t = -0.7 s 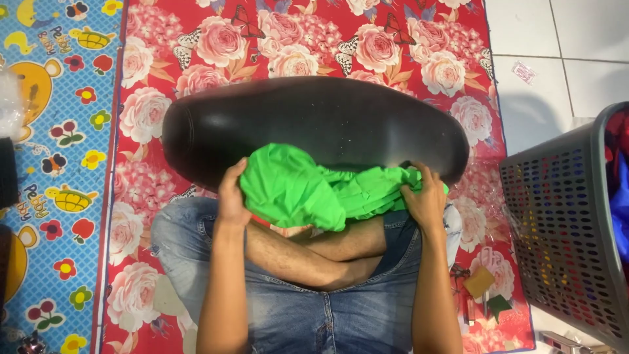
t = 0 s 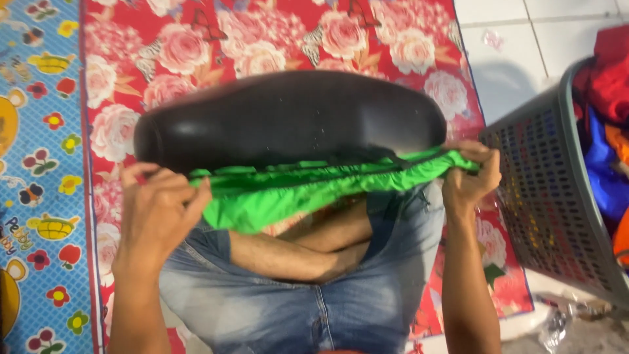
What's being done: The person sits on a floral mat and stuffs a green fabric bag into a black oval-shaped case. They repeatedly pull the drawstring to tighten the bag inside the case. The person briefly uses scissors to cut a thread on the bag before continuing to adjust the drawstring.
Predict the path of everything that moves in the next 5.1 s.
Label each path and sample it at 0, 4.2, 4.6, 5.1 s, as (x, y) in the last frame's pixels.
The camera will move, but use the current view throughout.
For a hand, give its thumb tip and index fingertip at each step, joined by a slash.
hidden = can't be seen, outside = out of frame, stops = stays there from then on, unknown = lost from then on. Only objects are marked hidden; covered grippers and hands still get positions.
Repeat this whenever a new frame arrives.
green fabric cover with black strap: (314, 189) (287, 188) (296, 195) (317, 172)
left hand: (213, 186)/(199, 205) (167, 219)/(163, 178) (166, 223)/(189, 199) (170, 209)/(172, 176)
right hand: (458, 154)/(461, 161) (406, 189)/(391, 179) (405, 192)/(391, 184) (446, 158)/(434, 146)

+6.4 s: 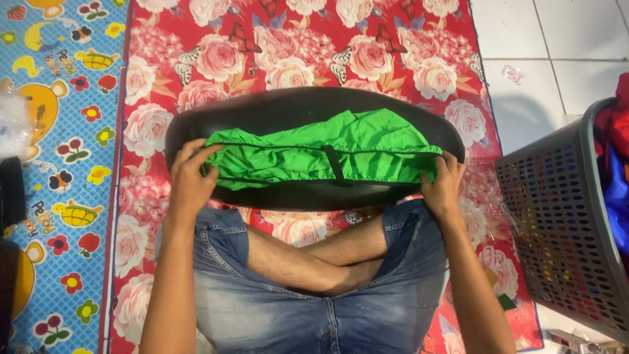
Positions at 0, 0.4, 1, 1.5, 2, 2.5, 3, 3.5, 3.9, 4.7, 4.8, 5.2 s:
green fabric cover with black strap: (324, 154) (327, 153) (325, 127) (327, 123) (315, 127) (307, 131) (313, 144) (314, 149) (322, 154) stops
left hand: (211, 169)/(222, 148) (209, 161)/(220, 155) (193, 138)/(190, 100) (219, 155)/(200, 137) (202, 153)/(207, 158) (184, 164)/(188, 164) (313, 177)/(315, 167) (322, 183)/(330, 178) (335, 185)/(337, 180) stops
right hand: (423, 176)/(434, 162) (425, 167)/(419, 162) (465, 139)/(475, 107) (433, 153)/(451, 144) (409, 150)/(427, 160) (411, 162)/(406, 172) (400, 184)/(392, 183) (399, 185)/(393, 187) (355, 192)/(359, 186) (354, 191)/(356, 192) (356, 189)/(356, 191) (360, 188)/(360, 188)

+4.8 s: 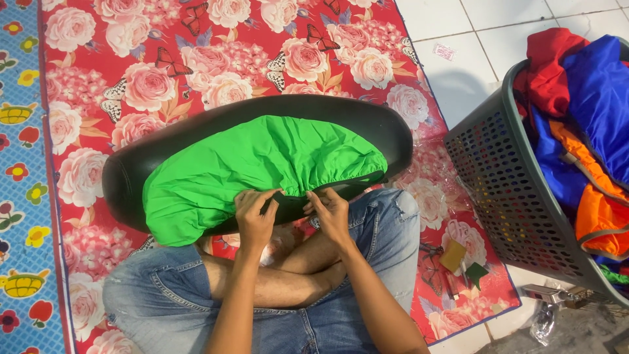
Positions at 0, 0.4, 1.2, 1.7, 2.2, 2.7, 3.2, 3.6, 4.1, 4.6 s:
green fabric cover with black strap: (262, 167) (262, 167) (264, 168) (263, 168) (268, 170) (270, 168) (267, 165) (264, 165) (275, 179) (270, 181)
left hand: (280, 195)/(280, 191) (280, 195)/(280, 193) (284, 205)/(284, 196) (288, 203)/(285, 200) (293, 206)/(291, 201) (293, 205)/(290, 201) (292, 198)/(292, 195) (284, 195)/(280, 194) (289, 207)/(288, 204) (292, 209)/(288, 204)
right hand: (308, 194)/(310, 195) (313, 191)/(313, 191) (319, 188)/(320, 187) (306, 196)/(314, 193) (304, 195)/(311, 203) (306, 201)/(311, 203) (361, 184)/(366, 181) (293, 196)/(285, 186) (304, 211)/(304, 208) (359, 186)/(360, 173)

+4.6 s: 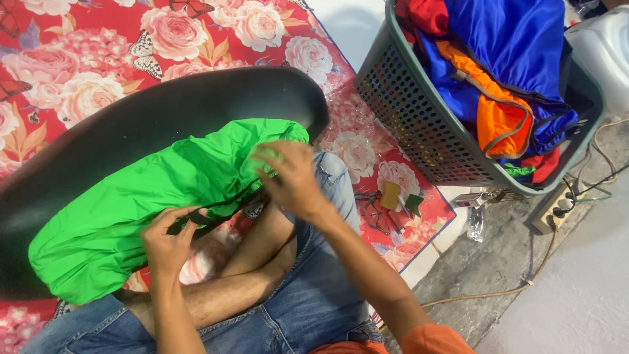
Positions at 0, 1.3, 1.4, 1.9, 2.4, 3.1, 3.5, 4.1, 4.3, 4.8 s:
green fabric cover with black strap: (167, 192) (178, 186) (182, 182) (193, 175) (194, 179) (190, 179) (195, 178) (201, 176) stops
bunch of red, blue and orange fabric covers: (491, 69) (561, 53) (527, 49) (489, 51) (616, 51) (503, 54) (497, 59) (554, 60) (492, 55) (486, 51)
left hand: (206, 212)/(199, 210) (195, 209)/(188, 202) stops
right hand: (266, 166)/(260, 153) (588, 6)/outside (537, 29)/outside (458, 70)/(470, 59) (596, 21)/(614, 4) (464, 90)/(502, 60) (474, 93)/(505, 45) (594, 32)/(613, 11) (482, 79)/(485, 62) (557, 52)/(574, 51)

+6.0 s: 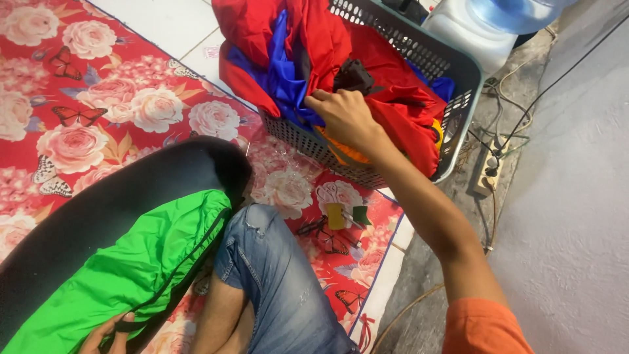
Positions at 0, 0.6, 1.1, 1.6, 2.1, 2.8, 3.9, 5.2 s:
green fabric cover with black strap: (128, 270) (102, 291) (91, 313) (84, 321) (73, 326) (62, 333) (67, 327) (56, 332)
bunch of red, blue and orange fabric covers: (310, 74) (327, 75) (360, 60) (331, 85) stops
left hand: (131, 316)/(124, 312) (130, 318)/(123, 313) (133, 323)/(132, 312) (132, 328)/(128, 320) (104, 332)/(102, 329) (113, 337)/(105, 337) (114, 331)/(100, 325) (100, 330)/(82, 322)
right hand: (333, 109)/(313, 102) (363, 95)/(357, 67) (404, 89)/(425, 72) (184, 211)/(171, 208) (136, 319)/(114, 319) (117, 336)/(103, 331) (121, 320)/(107, 321) (98, 321)/(83, 318)

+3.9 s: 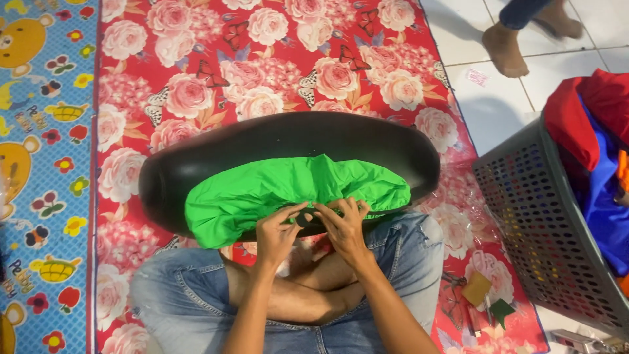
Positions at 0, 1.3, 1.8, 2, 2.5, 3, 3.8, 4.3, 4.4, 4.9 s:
green fabric cover with black strap: (293, 189) (282, 185) (297, 180) (299, 180) (308, 182) (297, 185) (292, 188) (287, 189) stops
gray plastic laundry basket: (562, 221) (562, 221) (589, 142) (560, 113) (538, 84) stops
left hand: (311, 217)/(306, 205) (289, 206)/(286, 191) (295, 201)/(291, 192) (289, 201)/(289, 192) (275, 202)/(279, 193) (302, 215)/(296, 197) (298, 213)/(295, 198) (304, 211)/(302, 196) stops
right hand: (317, 213)/(312, 206) (311, 202)/(309, 193) (628, 154)/outside (584, 137)/outside (340, 208)/(341, 202) (316, 223)/(319, 213) (322, 220)/(320, 209) (306, 211)/(306, 204) stops

